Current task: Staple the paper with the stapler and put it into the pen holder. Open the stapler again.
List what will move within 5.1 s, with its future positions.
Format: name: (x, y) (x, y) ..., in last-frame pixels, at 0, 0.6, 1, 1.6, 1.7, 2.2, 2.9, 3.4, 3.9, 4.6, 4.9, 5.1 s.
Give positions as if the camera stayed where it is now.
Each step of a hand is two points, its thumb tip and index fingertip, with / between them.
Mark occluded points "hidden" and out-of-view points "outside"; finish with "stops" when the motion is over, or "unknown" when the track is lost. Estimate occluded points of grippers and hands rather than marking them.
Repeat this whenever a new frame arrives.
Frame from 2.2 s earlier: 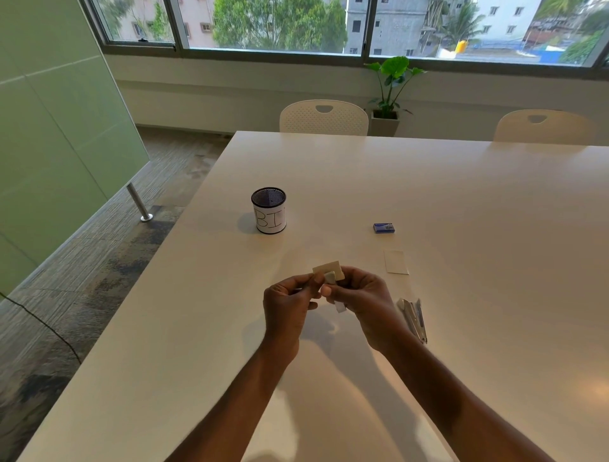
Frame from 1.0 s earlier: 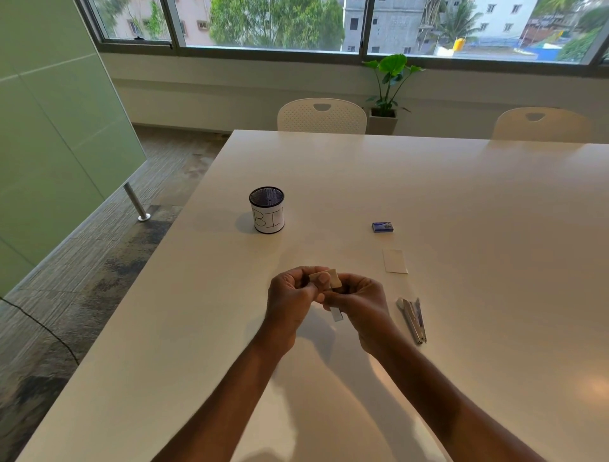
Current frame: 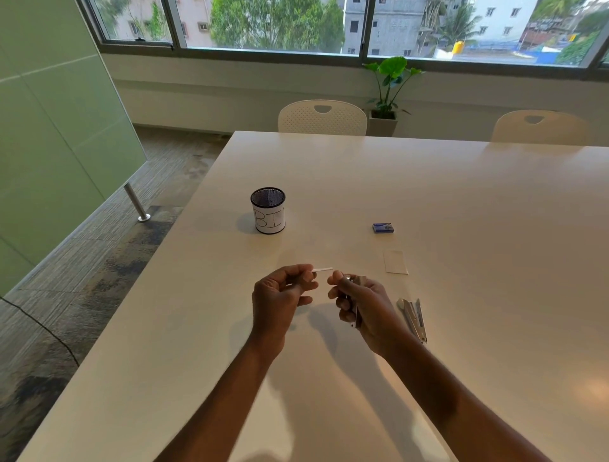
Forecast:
small tan paper: (322, 271) (321, 271) (307, 232) (268, 191) (268, 195) hidden hidden hidden hidden hidden hidden hidden
silver metal stapler: (354, 303) (352, 293) (336, 248) hidden hidden hidden (300, 224) (315, 288) (317, 321) (319, 322) (322, 319) (324, 317)
left hand: (307, 277)/(308, 268) (305, 282)/(307, 270) (291, 281)/(295, 270) (275, 287)/(288, 277) (275, 287)/(288, 277) (275, 285)/(287, 275) (280, 281)/(288, 274) (315, 292)/(307, 280) (309, 317)/(307, 304) (306, 314)/(305, 302) (326, 299)/(324, 287) (373, 308)/(372, 297)
right hand: (336, 277)/(327, 287) (334, 276)/(330, 283) (320, 235)/(319, 240) (279, 184)/(279, 185) (277, 188)/(279, 189) (265, 190)/(269, 192) (299, 227)/(302, 221) (321, 282)/(322, 271) (320, 307)/(323, 300) (327, 313)/(330, 304) (367, 302)/(364, 298) (405, 298)/(405, 291)

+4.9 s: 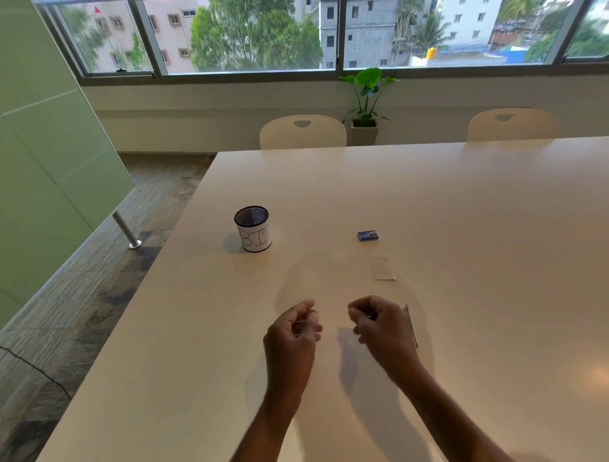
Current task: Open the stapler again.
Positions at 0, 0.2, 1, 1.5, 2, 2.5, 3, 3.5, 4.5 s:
silver metal stapler: (411, 325) (409, 324) (400, 318) (390, 298) (382, 291) (380, 289) (380, 280) (379, 286) (375, 306)
left hand: (311, 314)/(309, 301) (359, 317)/(358, 306) (386, 309)/(387, 301) (385, 293)/(379, 282) (372, 286)/(374, 276) (369, 283)/(372, 275) (350, 274)/(353, 267) (362, 280)/(369, 284) (380, 289)/(384, 297)
right hand: (353, 312)/(349, 308) (391, 304)/(390, 298) (401, 316)/(408, 305) (394, 303)/(392, 292) (391, 298)/(387, 287) (388, 296)/(384, 284) (403, 281)/(402, 275) (412, 281)/(408, 267) (403, 290)/(398, 272)

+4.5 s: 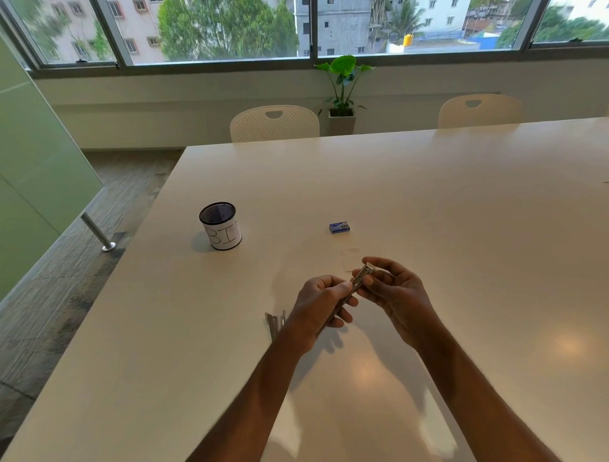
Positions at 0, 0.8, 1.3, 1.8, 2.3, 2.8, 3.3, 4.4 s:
silver metal stapler: (343, 299) (339, 306) (338, 308) (335, 310) (340, 309) (342, 309) (357, 307) (365, 311)
left hand: (347, 282)/(352, 290) (354, 273)/(360, 296) (352, 282)/(360, 300) (357, 283)/(360, 302) (343, 297)/(351, 283) (349, 292)/(356, 300) (359, 320)/(363, 303) (365, 321)/(367, 300)
right hand: (370, 282)/(365, 264) (358, 290)/(357, 272) (355, 295)/(355, 276) (361, 293)/(358, 276) (367, 290)/(363, 274) (371, 291)/(366, 275) (388, 302)/(383, 289) (394, 320)/(389, 304)

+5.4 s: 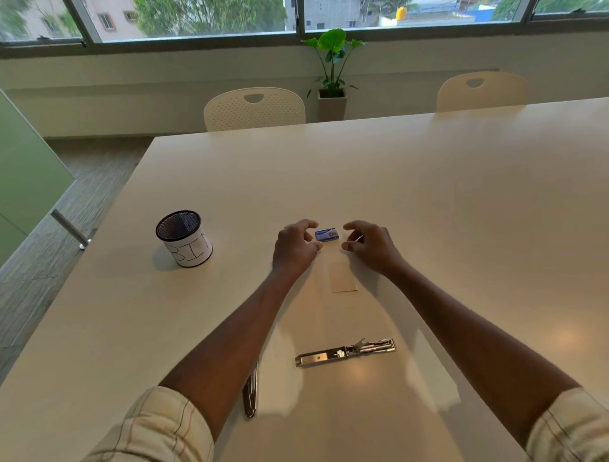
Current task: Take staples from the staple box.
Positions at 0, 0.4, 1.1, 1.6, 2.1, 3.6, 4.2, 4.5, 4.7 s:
right hand: (345, 248)/(346, 228) (340, 240)/(337, 230) (343, 240)/(340, 230) (349, 237)/(344, 235) (351, 232)/(347, 232) (342, 231)/(349, 233) stops

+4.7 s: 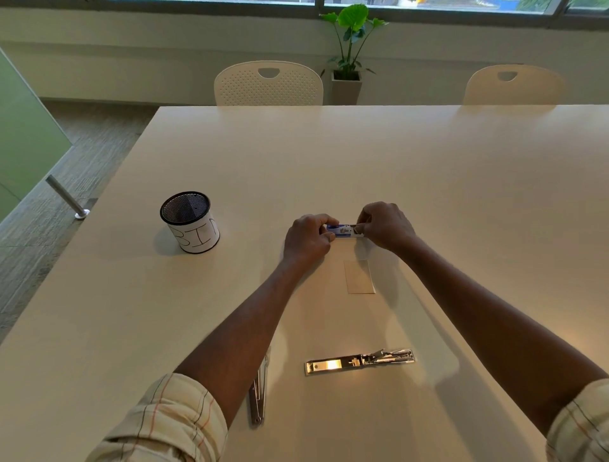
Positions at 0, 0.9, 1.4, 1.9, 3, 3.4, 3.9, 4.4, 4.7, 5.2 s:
small blue staple box: (340, 231) (341, 230) (338, 230) (337, 230) (355, 232) stops
strip of staples: hidden hidden hidden (356, 230) (357, 219) (352, 218) (349, 218) (348, 224) (340, 221) hidden
left hand: (331, 233)/(334, 220) (332, 233)/(335, 220) (331, 234)/(336, 221) (333, 235)/(336, 220) (349, 219)/(349, 220) (343, 221)/(346, 220) (341, 220)/(345, 217) (340, 221)/(342, 220) (336, 219)/(337, 218) (326, 222)/(326, 222)
right hand: (360, 226)/(361, 225) (356, 225)/(360, 225) (356, 228)/(360, 224) (360, 226)/(362, 227) (353, 228)/(351, 218) (354, 224)/(354, 213) (350, 222)/(350, 211) (352, 232)/(349, 223) (358, 228)/(356, 219) (361, 235)/(358, 224)

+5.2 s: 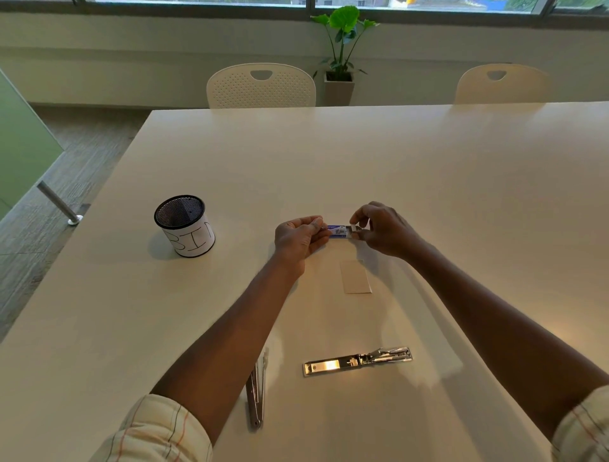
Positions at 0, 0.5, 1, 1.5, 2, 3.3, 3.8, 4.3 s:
left hand: (321, 223)/(321, 223) (322, 223)/(322, 224) (323, 225)/(324, 226) (317, 223)/(315, 223) (317, 227)/(317, 228) (322, 228)/(322, 229) (328, 233)/(325, 234) (362, 264)/(362, 258)
right hand: (357, 236)/(354, 224) (359, 242)/(355, 223) (355, 240)/(354, 227) (372, 234)/(372, 237) (362, 231)/(362, 234) (351, 237)/(351, 232) (350, 249)/(352, 232) (375, 269)/(372, 260)

